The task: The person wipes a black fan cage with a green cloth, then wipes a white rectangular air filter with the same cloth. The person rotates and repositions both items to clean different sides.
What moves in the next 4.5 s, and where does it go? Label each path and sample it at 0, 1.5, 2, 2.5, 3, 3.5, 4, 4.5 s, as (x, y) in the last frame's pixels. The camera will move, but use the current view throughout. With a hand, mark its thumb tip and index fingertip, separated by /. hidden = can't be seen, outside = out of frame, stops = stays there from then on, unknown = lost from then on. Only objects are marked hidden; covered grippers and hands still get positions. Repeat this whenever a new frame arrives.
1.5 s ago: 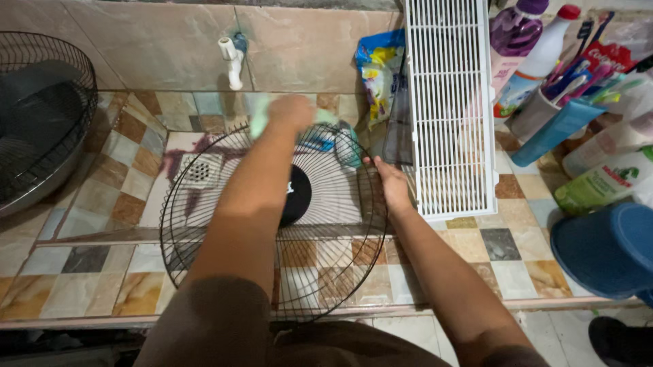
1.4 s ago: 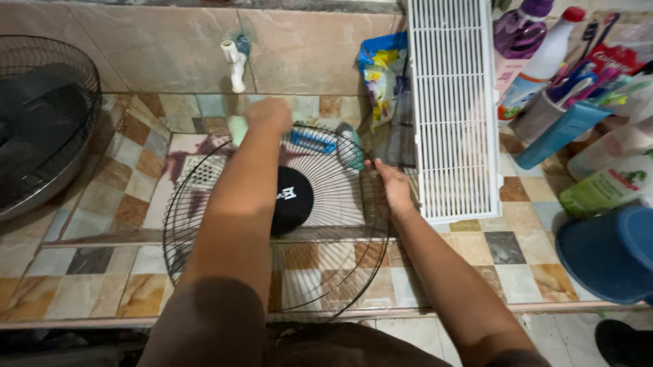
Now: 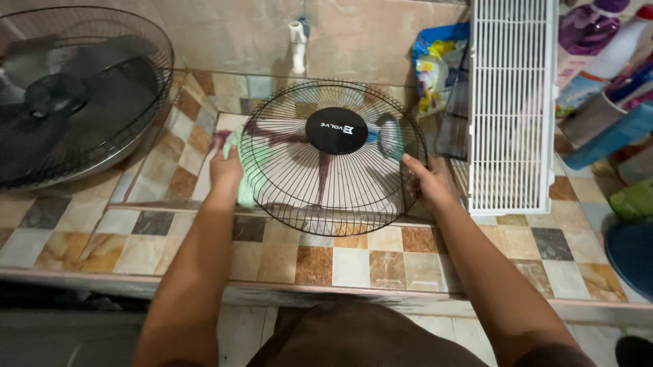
black front fan cage with logo disc: (335, 153) (329, 165) (331, 172) (324, 168) (330, 164) stops
green cloth: (248, 163) (328, 247) (375, 189) (309, 145) (276, 198) (317, 175) (358, 132) (242, 137)
left hand: (232, 143)/(223, 146) (267, 157)/(239, 150) (263, 158)/(246, 156) (231, 158)/(243, 163) (236, 154)/(245, 149) (234, 162)/(242, 159) (231, 163)/(239, 160) (224, 160)/(234, 157)
right hand: (408, 159)/(412, 158) (312, 232)/(290, 214) (369, 184)/(368, 165) (290, 117)/(296, 118) (252, 219)/(241, 194) (302, 179)/(291, 159) (346, 118)/(347, 116) (237, 127)/(234, 123)

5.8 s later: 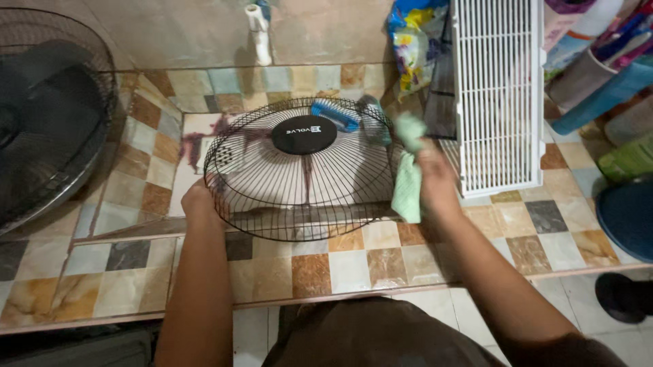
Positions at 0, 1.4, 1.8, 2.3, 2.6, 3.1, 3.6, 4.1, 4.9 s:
black front fan cage with logo disc: (304, 161) (325, 203) (324, 200) (327, 179) (309, 163) (298, 162) (298, 169) (238, 187) (301, 182)
green cloth: (408, 173) (328, 108) (282, 113) (270, 207) (324, 228) (398, 166) (401, 170) (359, 178) (393, 152)
left hand: (203, 179)/(210, 181) (205, 147)/(227, 154) (205, 153)/(222, 160) (213, 153)/(228, 154) (204, 162)/(218, 161) (200, 171)/(208, 171) (168, 169)/(182, 176) (79, 216)/(64, 199) (150, 208)/(111, 185)
right hand: (424, 152)/(420, 144) (270, 105)/(284, 102) (249, 103)/(263, 99) (262, 261)/(243, 252) (335, 270)/(315, 271) (394, 155)/(391, 159) (410, 137)/(388, 148) (366, 142)/(350, 154) (417, 123)/(394, 118)

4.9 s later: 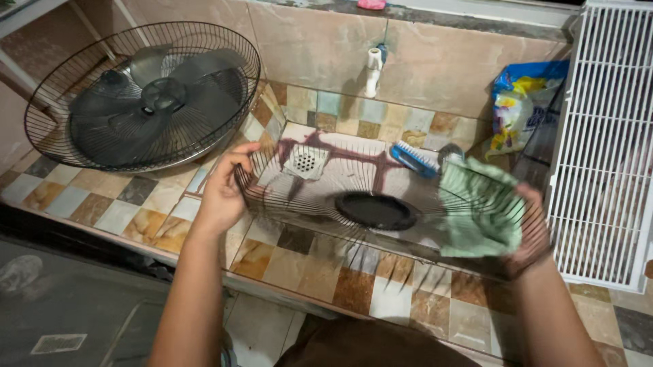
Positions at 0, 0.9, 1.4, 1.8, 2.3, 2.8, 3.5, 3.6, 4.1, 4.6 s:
black front fan cage with logo disc: (383, 209) (338, 210) (327, 217) (339, 217) (315, 215) (198, 122) (153, 89) (325, 97) stops
green cloth: (480, 209) (444, 221) (435, 225) (447, 227) (427, 215) (372, 200) (407, 218) (417, 219) (477, 240) (488, 263)
white rectangular slatted air filter: (607, 145) (607, 145) (607, 145) (607, 145) (607, 145) (607, 145) (607, 145) (607, 145) (607, 145) outside
black rear fan cage with fan blades: (148, 96) (181, 88) (336, 179) (356, 211) (324, 208) (197, 115) (158, 85) (323, 96) stops
left hand: (264, 189)/(250, 162) (154, 162)/(169, 159) (211, 258)/(221, 243) (235, 246)/(238, 221) (198, 264)/(194, 239) (102, 181)/(107, 172) (110, 137)/(77, 161) (124, 136)/(93, 163) (495, 133)/(495, 119) (567, 150)/(561, 151)
right hand: (513, 188)/(489, 178) (450, 223)/(433, 204) (443, 228)/(428, 217) (456, 231)/(441, 219) (442, 217)/(425, 206) (390, 174)/(361, 172) (432, 195)/(404, 185) (440, 197)/(412, 188) (501, 213)/(472, 209) (506, 233)/(478, 231)

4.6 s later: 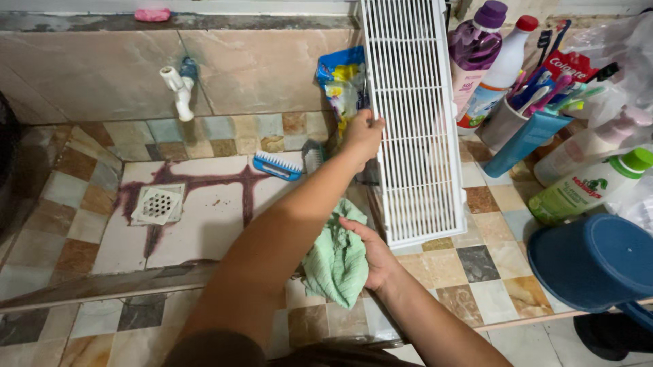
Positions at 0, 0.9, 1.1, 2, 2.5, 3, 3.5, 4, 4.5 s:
green cloth: (335, 255) (336, 248) (337, 246) (414, 222) (328, 252) (379, 241) (383, 227) (338, 251) (324, 264)
white rectangular slatted air filter: (413, 117) (264, 106) (245, 122) (228, 173) (268, 280) (269, 285) (264, 294) stops
left hand: (383, 118)/(381, 118) (219, 130)/(215, 115) (210, 158)/(210, 148) (182, 134)/(187, 121) (273, 233)/(274, 228) (275, 237)/(274, 238) (271, 233)/(271, 235) (269, 227)/(269, 203) (272, 226)/(270, 207)
right hand: (343, 220)/(320, 226) (348, 216)/(327, 217) (349, 216)/(327, 217) (482, 213)/(424, 181) (297, 286)/(284, 243) (347, 251)/(348, 229) (374, 234)/(378, 225) (313, 261)/(319, 234) (327, 302)/(322, 282)

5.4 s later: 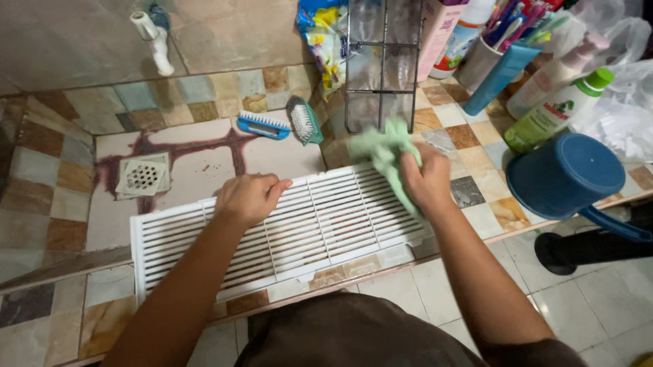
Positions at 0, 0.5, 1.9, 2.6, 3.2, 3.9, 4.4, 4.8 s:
green cloth: (390, 161) (329, 160) (341, 160) (387, 122) (362, 138) (343, 181) (372, 150) (418, 121)
white rectangular slatted air filter: (281, 232) (249, 218) (271, 143) (239, 204) (235, 212) (306, 144) (299, 150) (347, 109)
left hand: (290, 183)/(278, 190) (275, 163)/(255, 168) (250, 104)/(238, 119) (251, 149)/(237, 157) (259, 146)/(245, 151) (256, 117)/(247, 132) (281, 109)/(268, 115) (205, 150)/(198, 141)
right hand: (394, 159)/(394, 156) (333, 164)/(331, 145) (345, 147)/(346, 134) (378, 126)/(378, 118) (361, 143)/(366, 129) (347, 123)/(335, 113) (371, 145)/(357, 138) (418, 118)/(404, 108)

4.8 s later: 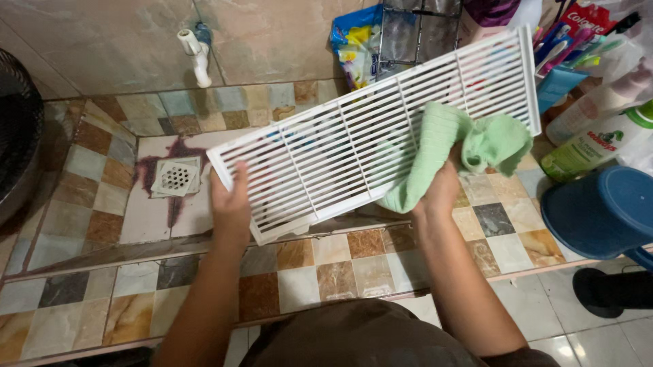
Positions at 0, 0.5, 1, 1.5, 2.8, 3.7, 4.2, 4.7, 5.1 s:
green cloth: (449, 151) (420, 173) (436, 146) (381, 143) (368, 145) (382, 208) (391, 183) (412, 179) (391, 193)
white rectangular slatted air filter: (377, 135) (400, 117) (415, 103) (325, 135) (238, 122) (316, 215) (335, 234) stops
left hand: (237, 163)/(232, 153) (221, 164)/(236, 154) (287, 201)/(295, 194) (293, 123)/(291, 107) (225, 159)/(226, 150) (311, 236)/(330, 236) (378, 190)/(397, 156) (373, 204)/(378, 179) (369, 159)/(365, 150)
right hand: (449, 149)/(435, 136) (406, 166)/(393, 159) (442, 141)/(442, 132) (384, 132)/(381, 123) (356, 169)/(366, 156) (374, 241)/(357, 217) (388, 198)/(396, 169) (423, 162)/(414, 151) (425, 155)/(395, 152)

